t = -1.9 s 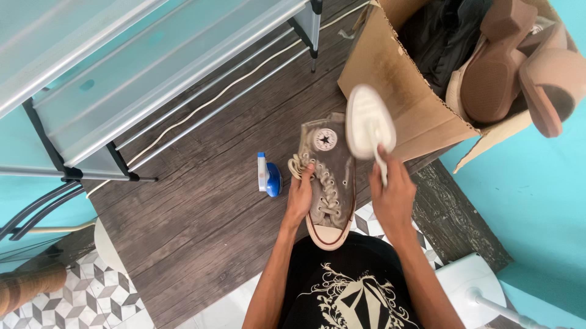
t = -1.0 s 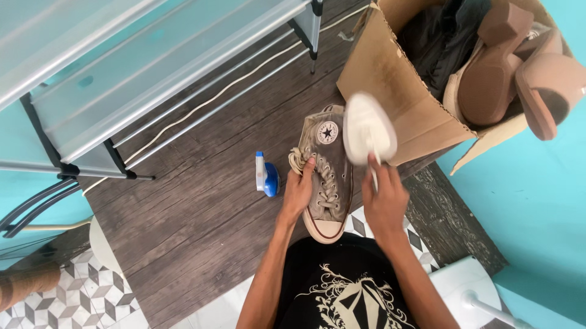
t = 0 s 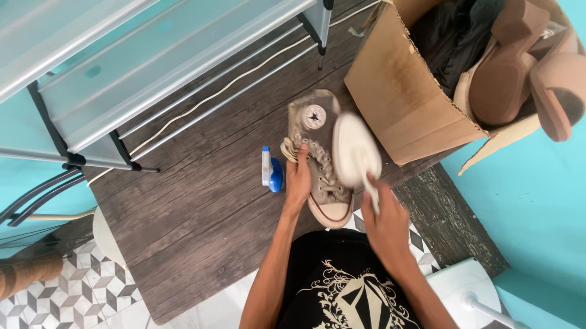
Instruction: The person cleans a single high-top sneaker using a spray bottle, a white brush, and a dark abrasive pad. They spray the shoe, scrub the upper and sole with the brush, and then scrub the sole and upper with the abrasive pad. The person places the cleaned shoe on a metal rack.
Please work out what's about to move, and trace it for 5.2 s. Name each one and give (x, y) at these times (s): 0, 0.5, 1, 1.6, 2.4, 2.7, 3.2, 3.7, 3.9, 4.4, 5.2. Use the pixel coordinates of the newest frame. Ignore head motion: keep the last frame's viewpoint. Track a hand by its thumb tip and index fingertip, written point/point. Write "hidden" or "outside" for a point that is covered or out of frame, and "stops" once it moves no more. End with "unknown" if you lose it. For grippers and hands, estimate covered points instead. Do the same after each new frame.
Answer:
gray high-top sneaker: (321, 162) (331, 163) (329, 159) (330, 159) (343, 179) (341, 181) (343, 183) (342, 186) (342, 185) (332, 173) (334, 175)
white brush with orange pad: (356, 154) (355, 146) (348, 148) (349, 142) (357, 121) (350, 157) (360, 155) (358, 132) (357, 149) (352, 162) (351, 155)
left hand: (303, 144)/(309, 147) (318, 153)/(326, 156) (320, 157)/(322, 150) (316, 153)/(322, 154) (326, 161)/(332, 168) (324, 160)/(331, 156) (333, 154)/(339, 166) (333, 155)/(342, 161) (329, 155)/(340, 163) (318, 150)/(328, 161) (319, 155)/(333, 155)
right hand: (364, 191)/(371, 174) (367, 184)/(372, 169) (362, 183)/(367, 169) (364, 176)/(370, 162) (368, 163)/(376, 145) (361, 193)/(364, 175) (366, 194)/(371, 176) (363, 174)/(369, 157) (365, 185)/(370, 168) (363, 202)/(368, 184) (363, 187)/(372, 168)

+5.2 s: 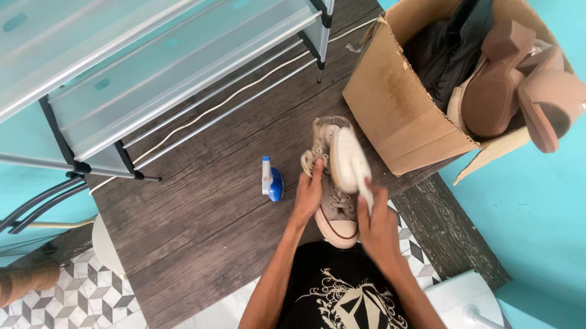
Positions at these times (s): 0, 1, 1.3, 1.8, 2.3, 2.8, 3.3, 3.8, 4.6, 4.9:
gray high-top sneaker: (333, 183) (354, 187) (334, 164) (335, 173) (345, 186) (339, 183) (322, 166) (341, 195) (336, 200) (324, 185)
white brush with orange pad: (350, 163) (379, 118) (372, 167) (376, 147) (386, 126) (374, 159) (360, 184) (368, 114) (351, 141) (341, 168)
left hand: (318, 162)/(332, 163) (339, 159)/(348, 169) (318, 141)/(325, 159) (320, 150)/(328, 163) (328, 160)/(336, 170) (323, 158)/(331, 173) (307, 148)/(317, 161) (324, 168)/(335, 174) (325, 170)/(335, 179) (311, 158)/(320, 177)
right hand: (361, 195)/(370, 176) (388, 148)/(398, 133) (377, 205)/(383, 188) (374, 185)/(379, 167) (380, 162)/(387, 143) (375, 193)/(381, 174) (368, 225)/(373, 208) (373, 141)/(381, 126) (358, 175)/(364, 158) (346, 208)/(353, 190)

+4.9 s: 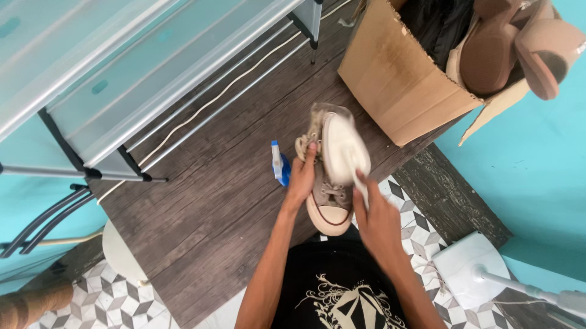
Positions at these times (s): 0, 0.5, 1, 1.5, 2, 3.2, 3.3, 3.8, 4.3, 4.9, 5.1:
gray high-top sneaker: (329, 171) (342, 185) (339, 183) (343, 184) (339, 181) (326, 167) (330, 169) (328, 166) (339, 166) (335, 152) (338, 164)
white brush with orange pad: (346, 152) (354, 129) (373, 116) (370, 117) (378, 126) (393, 130) (385, 139) (337, 155) (343, 168) (344, 178) (343, 163)
left hand: (313, 146)/(324, 164) (328, 158)/(339, 165) (298, 163)/(326, 155) (343, 171)/(331, 151) (328, 171)/(317, 156) (311, 170)/(306, 150) (318, 170)/(311, 153) (318, 167)/(315, 161) (320, 164)/(322, 158) (314, 148)/(315, 142) (320, 157)/(319, 154)
right hand: (355, 190)/(359, 172) (362, 164)/(367, 147) (365, 156)/(361, 148) (355, 154)/(363, 144) (362, 152)/(364, 158) (386, 165)/(384, 158) (378, 178)/(373, 171) (342, 188)/(345, 171) (350, 203)/(351, 178) (355, 218)/(356, 192) (349, 195)/(351, 171)

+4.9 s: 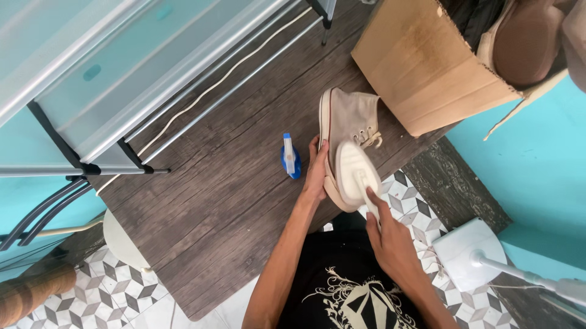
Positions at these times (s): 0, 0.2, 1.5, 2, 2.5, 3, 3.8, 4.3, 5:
gray high-top sneaker: (347, 146) (349, 158) (328, 164) stops
white brush with orange pad: (357, 175) (355, 158) (331, 130) (332, 128) (322, 132) (326, 128) (324, 130) stops
blue spray bottle: (290, 158) (290, 158) (290, 158) (303, 181) (304, 185) (306, 186) (305, 188) stops
left hand: (324, 140)/(324, 133) (329, 150)/(327, 146) (312, 164)/(278, 142) (318, 167)/(311, 165) (319, 171)/(311, 177) (321, 171)/(311, 178) (319, 171)/(309, 180) (317, 171)/(310, 179) (314, 170)/(307, 181)
right hand: (368, 217)/(370, 190) (361, 192)/(364, 167) (348, 158)/(342, 159) (347, 157)/(338, 161) (340, 157)/(333, 162) (344, 156)/(336, 158) (342, 157)/(334, 162) stops

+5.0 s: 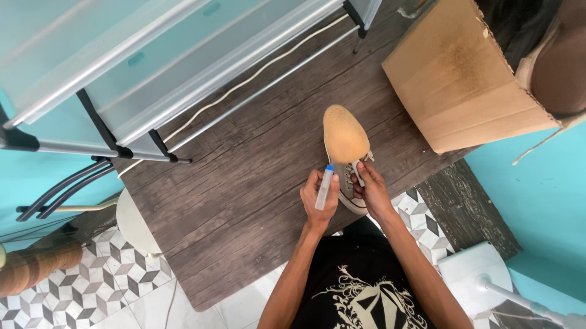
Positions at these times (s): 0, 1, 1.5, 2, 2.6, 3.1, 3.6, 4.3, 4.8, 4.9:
gray high-top sneaker: (348, 171) (348, 171) (348, 171) (348, 171) (348, 171) (350, 172) (377, 145) (403, 131) (406, 138) (403, 137)
white brush with orange pad: (345, 135) (343, 132) (347, 125) (345, 137) (323, 133) (333, 142) (363, 132) (384, 129) (380, 159) (381, 149)
blue spray bottle: (323, 191) (313, 182) (308, 171) (304, 175) stops
left hand: (337, 175)/(329, 185) (326, 168)/(320, 170) (325, 171)/(299, 160) (339, 171)/(345, 166) (331, 157)/(336, 154) (329, 166)/(327, 167) (353, 162)/(342, 153) (374, 166)/(380, 134) (371, 190)/(376, 161) (374, 181)/(379, 153)
right hand: (360, 165)/(353, 167) (357, 159)/(345, 162) (359, 155)/(343, 156) (352, 166)/(340, 167) (354, 169)/(365, 168) (345, 151)/(347, 162) (396, 127)/(375, 133) (426, 114)/(388, 112) (432, 118)/(397, 116) (426, 121)/(391, 119)

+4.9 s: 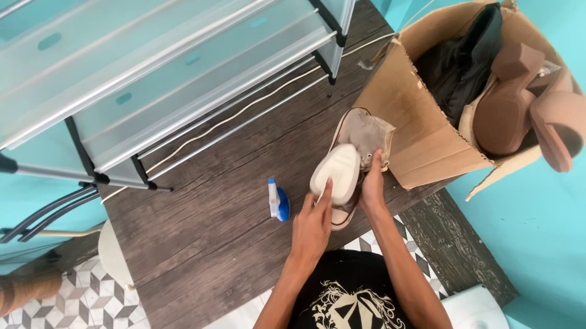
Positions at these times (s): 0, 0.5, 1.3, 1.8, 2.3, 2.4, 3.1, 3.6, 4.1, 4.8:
gray high-top sneaker: (355, 165) (360, 154) (345, 168) (347, 167) (349, 162) (344, 175) (354, 166) (355, 168) (353, 173) (366, 163)
white brush with orange pad: (335, 175) (334, 192) (342, 158) (340, 169) (339, 176) (339, 158) (347, 172) (343, 172) (342, 175) (343, 192)
left hand: (330, 206)/(332, 179) (328, 222)/(326, 194) (335, 184)/(327, 160) (330, 195)/(322, 174) (330, 204)/(322, 180) (330, 190)/(322, 167) (336, 204)/(331, 178) (336, 203)/(331, 176) (333, 207)/(331, 180) (337, 222)/(334, 195)
right hand: (381, 152)/(354, 149) (395, 138)/(373, 131) (374, 155)/(349, 151) (374, 155)/(354, 150) (377, 149)/(351, 150) (372, 152)/(350, 148) (384, 151)/(354, 150) (383, 151)/(355, 149) (380, 153)/(354, 154) (398, 148)/(373, 142)

